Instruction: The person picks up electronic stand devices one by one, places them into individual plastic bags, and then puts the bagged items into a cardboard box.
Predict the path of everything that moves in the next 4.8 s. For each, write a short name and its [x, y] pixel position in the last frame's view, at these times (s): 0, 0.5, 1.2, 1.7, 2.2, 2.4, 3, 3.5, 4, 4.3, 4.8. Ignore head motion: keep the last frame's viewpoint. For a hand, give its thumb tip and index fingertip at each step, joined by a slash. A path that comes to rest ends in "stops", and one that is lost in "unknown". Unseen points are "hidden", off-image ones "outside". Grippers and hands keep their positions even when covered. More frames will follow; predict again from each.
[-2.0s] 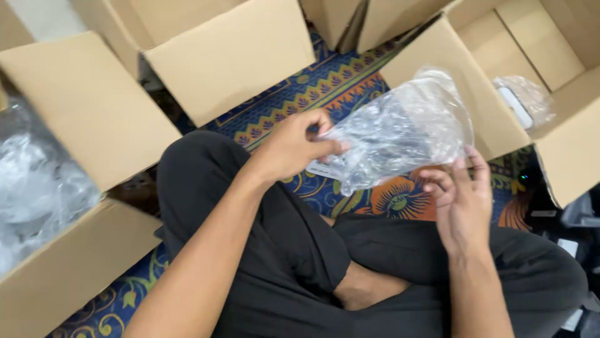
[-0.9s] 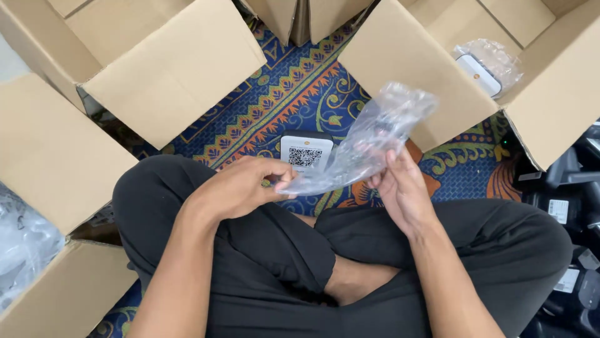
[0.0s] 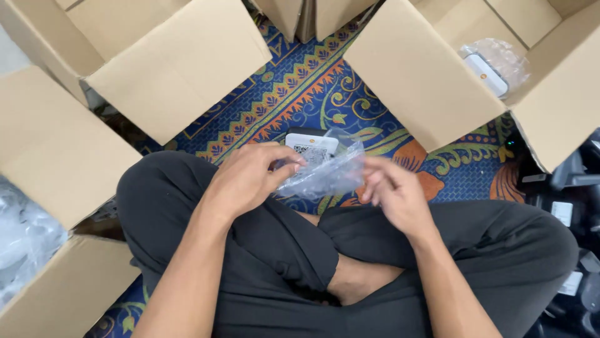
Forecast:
black QR code stand with white face: [310, 150] [315, 148] [394, 200] [377, 189] [355, 203] [360, 194] [353, 188] [378, 154] [390, 138] [378, 161] [366, 162]
clear plastic bag: [323, 172] [335, 177] [328, 164] [300, 149] [279, 148] [276, 139] [266, 129] [297, 128] [286, 143] [316, 184] [302, 184]
left hand: [297, 171]/[300, 161] [307, 186]/[308, 179] [328, 158]/[333, 151] [327, 154]/[334, 153] [335, 167]/[338, 165] [333, 168]/[339, 162] [330, 160]/[336, 159] [295, 178]/[314, 136] [312, 182]/[317, 152] [311, 176]/[323, 163] [314, 155]/[321, 160]
right hand: [372, 174]/[360, 160] [329, 148]/[333, 127] [431, 199]/[439, 171] [415, 182]/[419, 155] [385, 195]/[379, 176] [387, 191]/[384, 170] [379, 185]/[378, 165] [415, 157]/[424, 135] [421, 155]/[421, 127] [419, 169]/[425, 145] [411, 165]/[411, 137]

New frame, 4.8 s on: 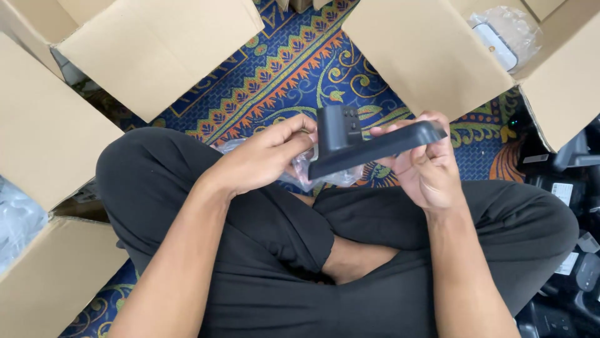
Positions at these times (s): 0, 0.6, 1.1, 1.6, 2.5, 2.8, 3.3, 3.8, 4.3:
black QR code stand with white face: [367, 146] [359, 147] [355, 170] [343, 171] [359, 143] [348, 144] [338, 146] [343, 149] [342, 137]
clear plastic bag: [300, 167] [312, 164] [304, 156] [298, 132] [330, 127] [324, 137] [335, 147] [357, 148] [359, 114]
left hand: [314, 136]/[322, 142] [300, 145]/[307, 127] [312, 121]/[311, 115] [327, 127]/[322, 123] [326, 172]/[321, 189] [333, 160]/[332, 183] [318, 152]/[317, 176] [312, 144]/[303, 172] [339, 151]/[303, 77]
right hand: [419, 148]/[420, 118] [390, 161]/[395, 142] [383, 186]/[383, 165] [372, 187]/[365, 167] [386, 160]/[389, 140] [373, 165]/[376, 142] [383, 149]/[392, 138] [409, 143]/[428, 140] [373, 154]/[411, 117]

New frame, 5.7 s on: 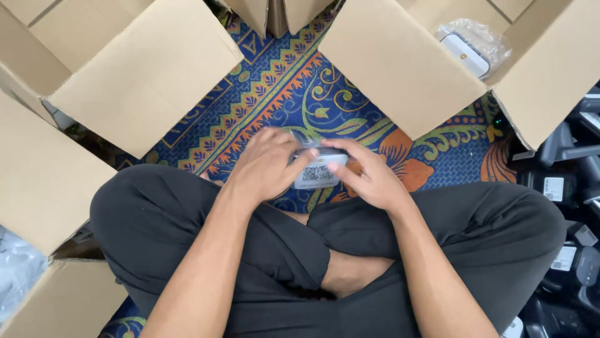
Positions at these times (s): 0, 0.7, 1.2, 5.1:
black QR code stand with white face: [317, 167] [325, 166] [472, 88] [512, 42]
clear plastic bag: [311, 158] [325, 162] [469, 83] [510, 42]
left hand: [311, 156]/[299, 149] [316, 161]/[301, 154] [469, 84]/[433, 55] [447, 19]/outside
right hand: [330, 167]/[325, 144] [337, 166]/[338, 149] [481, 107]/[490, 70] [529, 39]/[551, 17]

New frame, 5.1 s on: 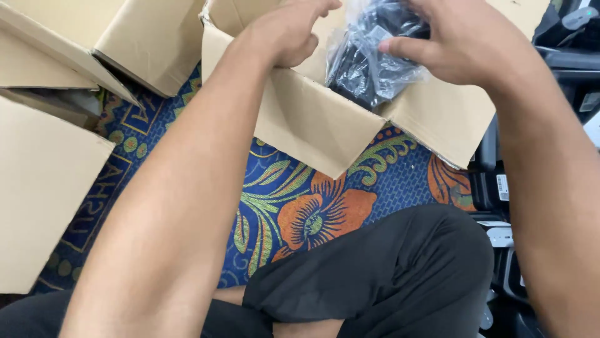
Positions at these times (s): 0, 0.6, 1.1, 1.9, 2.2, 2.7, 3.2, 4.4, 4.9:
black QR code stand with white face: [375, 52] [382, 25] [379, 51] [374, 67] [363, 66] [363, 65] [363, 64] [364, 47] [364, 47]
clear plastic bag: [373, 52] [402, 34] [382, 53] [375, 67] [364, 66] [364, 65] [364, 63] [363, 44] [363, 44]
left hand: [311, 32]/[332, 2] [358, 57]/[349, 10] [349, 86]/[400, 5] [349, 95]/[380, 29] [359, 44]/[359, 9] [365, 43]/[322, 61] [366, 46]/[336, 30] [180, 228]/[207, 203] [202, 214]/[208, 193]
right hand: [390, 45]/[408, 10] [415, 50]/[420, 13] unknown

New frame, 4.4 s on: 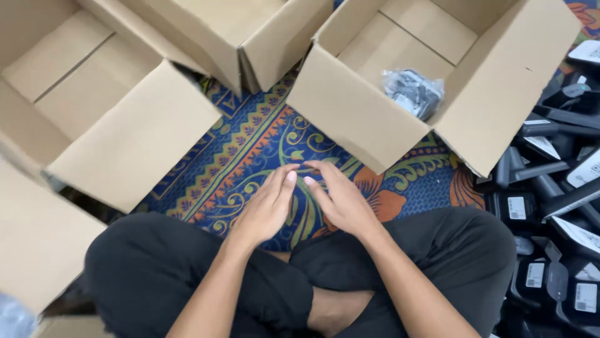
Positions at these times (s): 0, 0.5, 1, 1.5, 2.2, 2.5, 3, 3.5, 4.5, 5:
black QR code stand with white face: hidden hidden hidden outside outside outside outside [338, 200] [291, 192] [290, 185]
left hand: [291, 174]/[299, 168] [289, 178]/[285, 170] [303, 180]/[300, 163] [556, 257]/[550, 211] outside outside [589, 286]/[565, 252] [322, 199]/[326, 190] [267, 181]/[272, 176] [272, 179]/[268, 171]
right hand: [310, 182]/[311, 163] [307, 194]/[310, 176] [330, 191]/[331, 168] [570, 269]/[593, 238] outside outside [581, 319]/outside [352, 256]/[356, 214] [330, 177]/[306, 175] [300, 190]/[302, 176]

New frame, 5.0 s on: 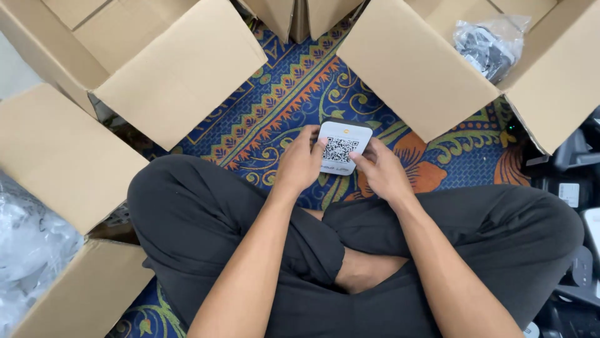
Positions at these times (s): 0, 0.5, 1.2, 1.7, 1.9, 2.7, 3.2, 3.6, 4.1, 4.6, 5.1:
black QR code stand with white face: [342, 148] [338, 152] [330, 170] [330, 170] [330, 170] [330, 170] [330, 170] [330, 170] [330, 170] [330, 170] [341, 165]
clear plastic bag: hidden hidden hidden hidden hidden outside outside [184, 211] [341, 155] [326, 191] [313, 189]
left hand: [325, 140]/[319, 131] [319, 155]/[314, 143] [243, 162]/[204, 120] [3, 329]/outside outside outside outside [107, 283]/[76, 234] [261, 168]/[249, 128] [309, 177]/[310, 145] [294, 172]/[287, 162]
right hand: [352, 155]/[353, 140] [351, 162]/[357, 145] [275, 153]/[276, 107] [32, 293]/outside [15, 335]/outside outside [12, 294]/[6, 259] [256, 163]/[255, 152] [387, 166]/[404, 163] [345, 208]/[355, 179] [344, 167]/[352, 142]

